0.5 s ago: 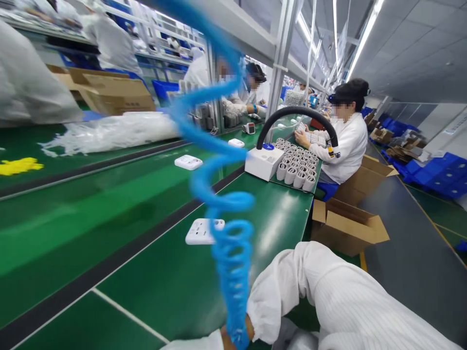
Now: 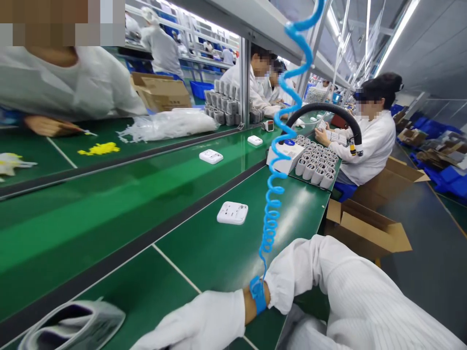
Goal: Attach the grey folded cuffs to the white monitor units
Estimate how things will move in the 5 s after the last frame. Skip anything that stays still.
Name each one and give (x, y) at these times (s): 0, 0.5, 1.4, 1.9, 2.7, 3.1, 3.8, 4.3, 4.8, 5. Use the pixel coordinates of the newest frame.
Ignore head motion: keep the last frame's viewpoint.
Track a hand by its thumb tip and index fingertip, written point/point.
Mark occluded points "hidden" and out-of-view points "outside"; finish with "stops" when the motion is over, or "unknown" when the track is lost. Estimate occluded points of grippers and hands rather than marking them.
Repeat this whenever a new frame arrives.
white monitor unit: (211, 156) (211, 156) (211, 156) (189, 209) outside (144, 338) (149, 338) (133, 348) stops
grey folded cuff: (73, 326) (73, 326) (73, 326) (73, 326) (80, 332) (181, 266) (199, 246) (186, 262) (183, 273) (183, 277)
right hand: outside outside/(125, 337) unknown

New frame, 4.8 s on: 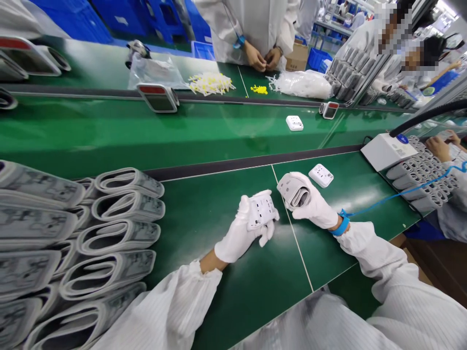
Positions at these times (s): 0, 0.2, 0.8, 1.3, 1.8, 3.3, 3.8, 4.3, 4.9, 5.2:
white monitor unit: (262, 210) (262, 209) (265, 212) (266, 214) (263, 213) (270, 205) (249, 199) (262, 203) (264, 206) (264, 210)
grey folded cuff: (293, 192) (292, 194) (290, 191) (286, 206) (284, 205) (285, 209) (263, 213) (264, 225) (264, 230) (267, 233)
left hand: (242, 193)/(273, 192) (245, 194)/(273, 192) (252, 197)/(275, 195) (256, 201)/(276, 197) (250, 194)/(283, 206) (273, 218)/(268, 187) (328, 204)/(314, 179) (269, 201)/(276, 198) (259, 197)/(261, 208) (271, 223)/(265, 210)
right hand: (292, 218)/(289, 174) (292, 212)/(284, 182) (284, 208)/(283, 179) (280, 224)/(275, 188) (281, 225)/(281, 181) (273, 224)/(276, 191) (266, 233)/(274, 184) (277, 220)/(269, 192) (279, 218)/(272, 192) (282, 218)/(270, 198)

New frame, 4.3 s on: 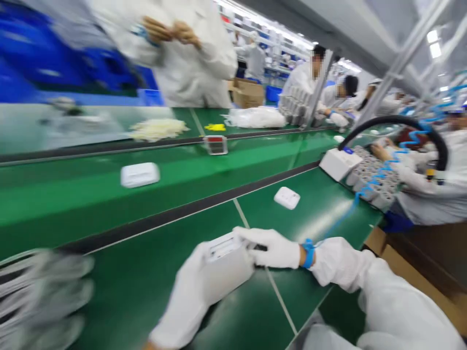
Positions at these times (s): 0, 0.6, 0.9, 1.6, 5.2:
white monitor unit: (223, 247) (220, 250) (222, 253) (227, 252) outside
grey folded cuff: (228, 272) (223, 278) (227, 278) (232, 275) outside
white monitor unit: (140, 174) (140, 174) (140, 174) (140, 174) (193, 286)
left hand: (229, 242)/(241, 234) (213, 243)/(219, 253) (234, 267)/(224, 255) (229, 265)/(228, 262) (218, 285)/(209, 257)
right hand: (242, 261)/(230, 232) (245, 257)/(233, 230) (246, 257)/(231, 238) (246, 263)/(231, 241) (292, 207)/(267, 196)

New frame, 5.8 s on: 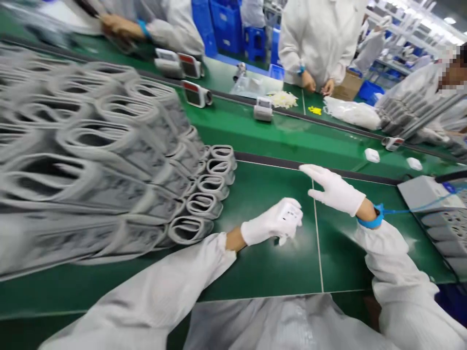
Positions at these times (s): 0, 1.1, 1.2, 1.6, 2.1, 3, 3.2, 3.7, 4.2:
white monitor unit: (291, 216) (279, 207) (279, 210) (285, 202) (266, 192) (297, 202) (302, 204) (298, 201) (298, 207)
grey folded cuff: (223, 155) (298, 186) (302, 189) (305, 185) (316, 186) (329, 195) (328, 195) (316, 203) (313, 208)
grey folded cuff: (220, 170) (284, 186) (288, 188) (279, 174) stops
row of grey folded cuffs: (204, 205) (251, 183) (255, 183) (247, 168) stops
left hand: (295, 233)/(305, 209) (284, 215)/(292, 209) (283, 216)/(292, 211) (287, 208)/(297, 201) (277, 200)/(280, 189) unknown
right hand: (311, 190)/(298, 167) (302, 203)/(297, 204) (304, 205)/(301, 207) (307, 191)/(312, 197) (327, 183)/(327, 185) (340, 194)/(319, 182) (335, 198)/(321, 184) (305, 217)/(315, 186) (302, 216)/(309, 190)

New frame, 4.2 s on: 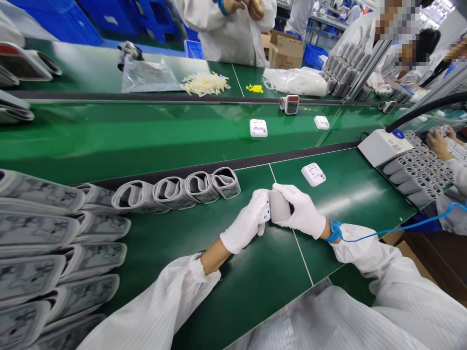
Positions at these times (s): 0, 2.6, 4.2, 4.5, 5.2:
white monitor unit: (264, 210) (295, 141) hidden (166, 89) (166, 89)
grey folded cuff: (279, 206) (300, 169) hidden (173, 108) (173, 108)
white monitor unit: (258, 127) (258, 127) hidden hidden (255, 212)
white monitor unit: (322, 122) (322, 122) hidden hidden (267, 201)
left hand: (264, 192)/(274, 199) (300, 154)/(298, 146) unknown
right hand: (273, 218)/(271, 186) (301, 161)/(292, 165) unknown

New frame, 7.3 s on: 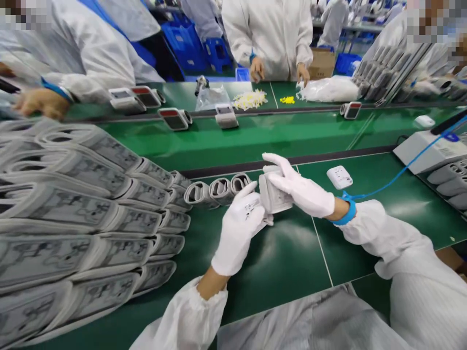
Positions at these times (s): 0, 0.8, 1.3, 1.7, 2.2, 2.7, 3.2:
grey folded cuff: (276, 193) (276, 196) (275, 202) (271, 199) (281, 207) (279, 204) (277, 215)
white monitor unit: (255, 211) (254, 218) (258, 224) (249, 211) (255, 221) (253, 211) (259, 215)
left hand: (264, 205)/(265, 197) (264, 210)/(271, 194) (264, 204)/(273, 195) (266, 208)/(259, 194) (274, 221)/(270, 204) (244, 196)/(260, 191) (254, 203)/(267, 199)
right hand: (268, 174)/(262, 155) (261, 195)/(261, 160) (274, 218)/(268, 181) (277, 210)/(274, 184) (274, 224)/(272, 194) (272, 221)/(277, 179) (274, 226)/(268, 196)

